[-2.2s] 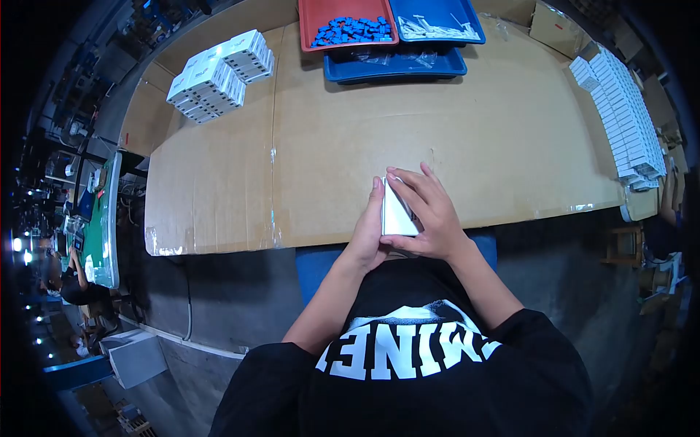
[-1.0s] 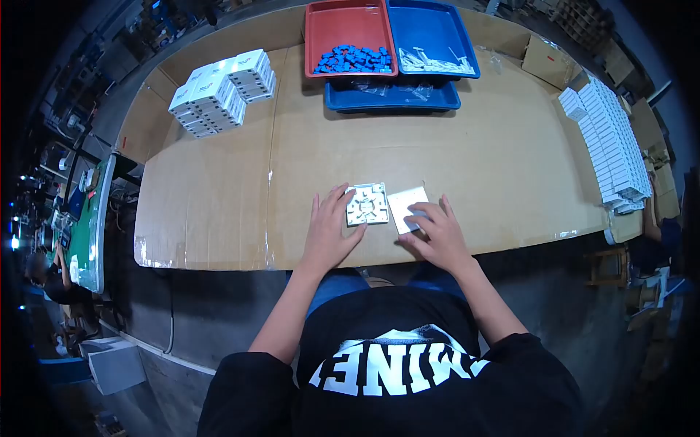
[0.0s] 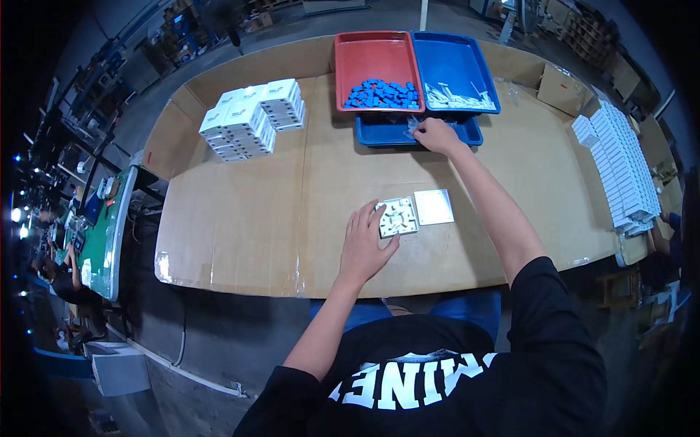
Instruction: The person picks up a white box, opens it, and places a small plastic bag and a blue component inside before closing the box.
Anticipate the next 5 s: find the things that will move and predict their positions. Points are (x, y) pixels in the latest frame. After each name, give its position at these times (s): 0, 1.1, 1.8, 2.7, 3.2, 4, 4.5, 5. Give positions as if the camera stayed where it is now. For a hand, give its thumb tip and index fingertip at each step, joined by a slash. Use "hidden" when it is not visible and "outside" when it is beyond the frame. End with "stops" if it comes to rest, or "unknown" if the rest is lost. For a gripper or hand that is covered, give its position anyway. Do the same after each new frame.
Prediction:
small clear plastic bag: (413, 129) (415, 217) (428, 270) (439, 250) (433, 247) (435, 262) (426, 262) (427, 268)
left hand: (395, 238)/(382, 209) (416, 233)/(402, 212) (426, 261)/(428, 259) (434, 264)/(429, 261) (433, 235)/(437, 236) (444, 274)/(442, 246) (443, 270)/(438, 249) (436, 267)/(439, 261)
right hand: (412, 134)/(418, 134) (435, 218)/(436, 186) (443, 271)/(440, 271) (451, 250)/(452, 243) (451, 245)/(451, 236) (446, 256)/(443, 249) (445, 266)/(440, 263) (441, 278)/(433, 266)

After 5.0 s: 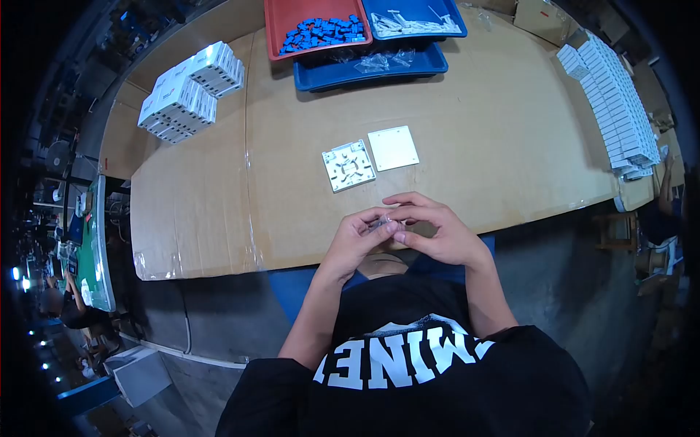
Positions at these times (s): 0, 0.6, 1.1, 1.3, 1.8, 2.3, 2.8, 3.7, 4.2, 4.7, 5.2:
small clear plastic bag: (383, 226) (365, 212) (364, 210) (361, 209) (366, 210) (367, 210) (366, 209) (372, 219) (367, 223) (373, 214) (371, 204)
small metal screw: hidden hidden hidden hidden hidden hidden (408, 76) (374, 208) hidden hidden hidden
left hand: (393, 224)/(400, 215) (350, 193)/(383, 200) (349, 191)/(382, 197) (349, 190)/(378, 197) (351, 190)/(384, 194) (352, 192)/(386, 195) (350, 192)/(382, 195) (361, 200)/(386, 204) (362, 201)/(387, 202) (364, 196)/(386, 199) (354, 187)/(387, 189)
right hand: (399, 238)/(388, 223) (414, 52)/(412, 51) (404, 24)/(399, 24) (400, 25)/(396, 25) (399, 26)/(399, 23) (398, 24)/(401, 21) (410, 71)/(406, 73) (387, 206)/(383, 203) (366, 215)/(374, 220) (379, 212)/(383, 214) (395, 13)/(389, 8)

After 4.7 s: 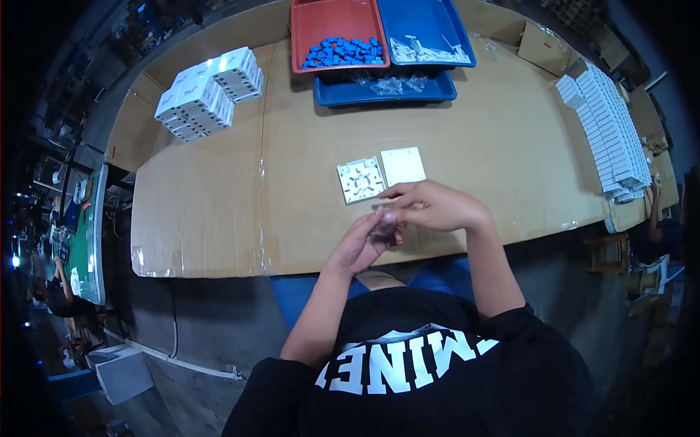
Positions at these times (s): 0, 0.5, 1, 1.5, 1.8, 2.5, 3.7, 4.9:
white plastic wall plug: hidden hidden hidden (413, 67) (410, 182) (391, 220) (384, 232) (384, 228)
right hand: (394, 222)/(395, 225) (414, 41)/(408, 35) (408, 40)/(406, 36) (412, 73)/(412, 66) (413, 179)/(412, 173) (396, 217)/(393, 217) (419, 56)/(415, 54) (442, 63)/(440, 59)

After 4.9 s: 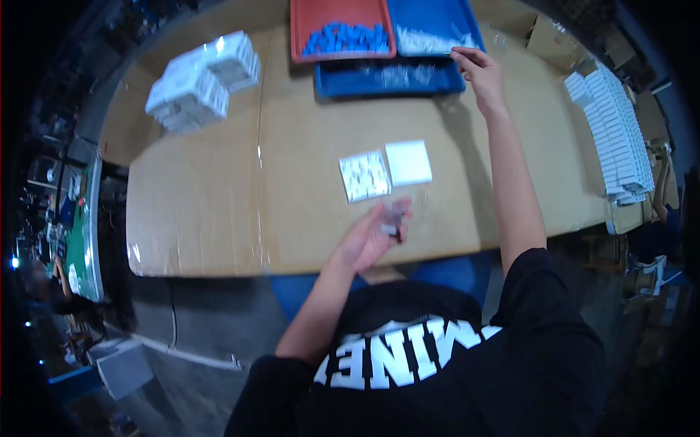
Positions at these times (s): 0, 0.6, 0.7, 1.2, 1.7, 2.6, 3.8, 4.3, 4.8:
white plastic wall plug: hidden hidden hidden hidden hidden hidden (469, 31) (432, 217) (410, 207)
right hand: (454, 55)/(452, 51) (414, 200)/(411, 192) (409, 202)/(404, 195) (401, 213)/(395, 210) (383, 218)/(386, 223) (440, 87)/(433, 90) (468, 35)/(470, 34) (431, 224)/(436, 220) (422, 205)/(418, 196)

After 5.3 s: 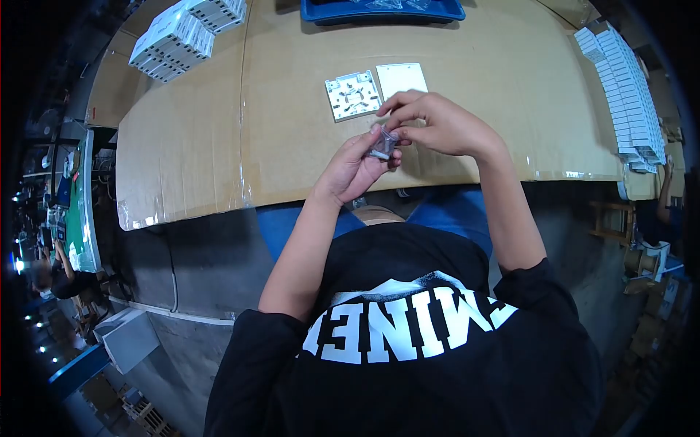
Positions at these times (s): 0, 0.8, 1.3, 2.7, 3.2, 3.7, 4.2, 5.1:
small clear plastic bag: (383, 144) (377, 142) (380, 137) (391, 125) (391, 143) (392, 149) (391, 149) (397, 141)
thin clear plastic tube: hidden hidden hidden (416, 96) (397, 130) hidden hidden hidden
left hand: (371, 125)/(397, 127) (366, 127)/(389, 125) (363, 119)/(399, 123) (371, 108)/(407, 108) (380, 122)/(405, 128) (385, 127)/(406, 138) (380, 128)/(410, 139) (388, 135)/(398, 136)
right hand: (397, 129)/(389, 127) (377, 127)/(373, 135) (420, 5)/(411, 4) (440, 94)/(440, 82) (411, 122)/(404, 117) (408, 139)/(405, 134) (403, 151)/(399, 153) (410, 129)/(411, 129)

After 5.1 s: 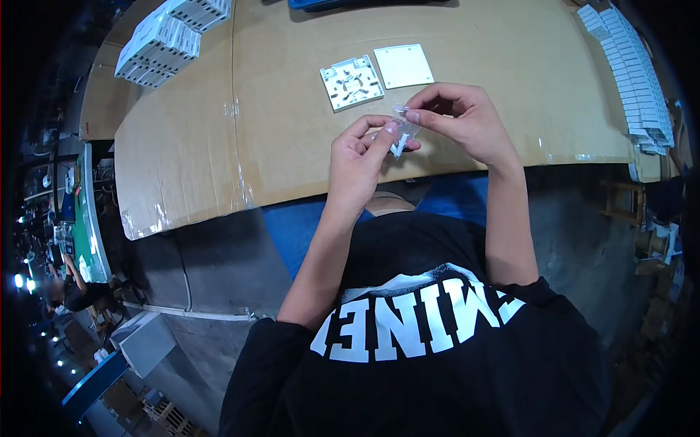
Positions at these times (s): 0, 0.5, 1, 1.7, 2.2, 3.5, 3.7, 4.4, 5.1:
small clear plastic bag: (401, 131) (386, 123) (382, 138) (388, 140) (391, 127) (395, 129) (395, 129) (391, 133) (394, 136)
left hand: (392, 125)/(403, 125) (371, 115)/(371, 109) (371, 121)/(367, 115) (384, 127)/(380, 120) (392, 128)/(385, 117) (381, 123)/(382, 116) (380, 125)/(382, 119) (376, 127)/(379, 123) (382, 130)/(382, 123)
right hand: (415, 117)/(416, 116) (401, 118)/(395, 95) (396, 132)/(392, 116) (398, 151)/(402, 145) (403, 124)/(402, 97) (407, 121)/(404, 114) (407, 122)/(403, 114) (403, 123)/(402, 117) (396, 128)/(394, 123)

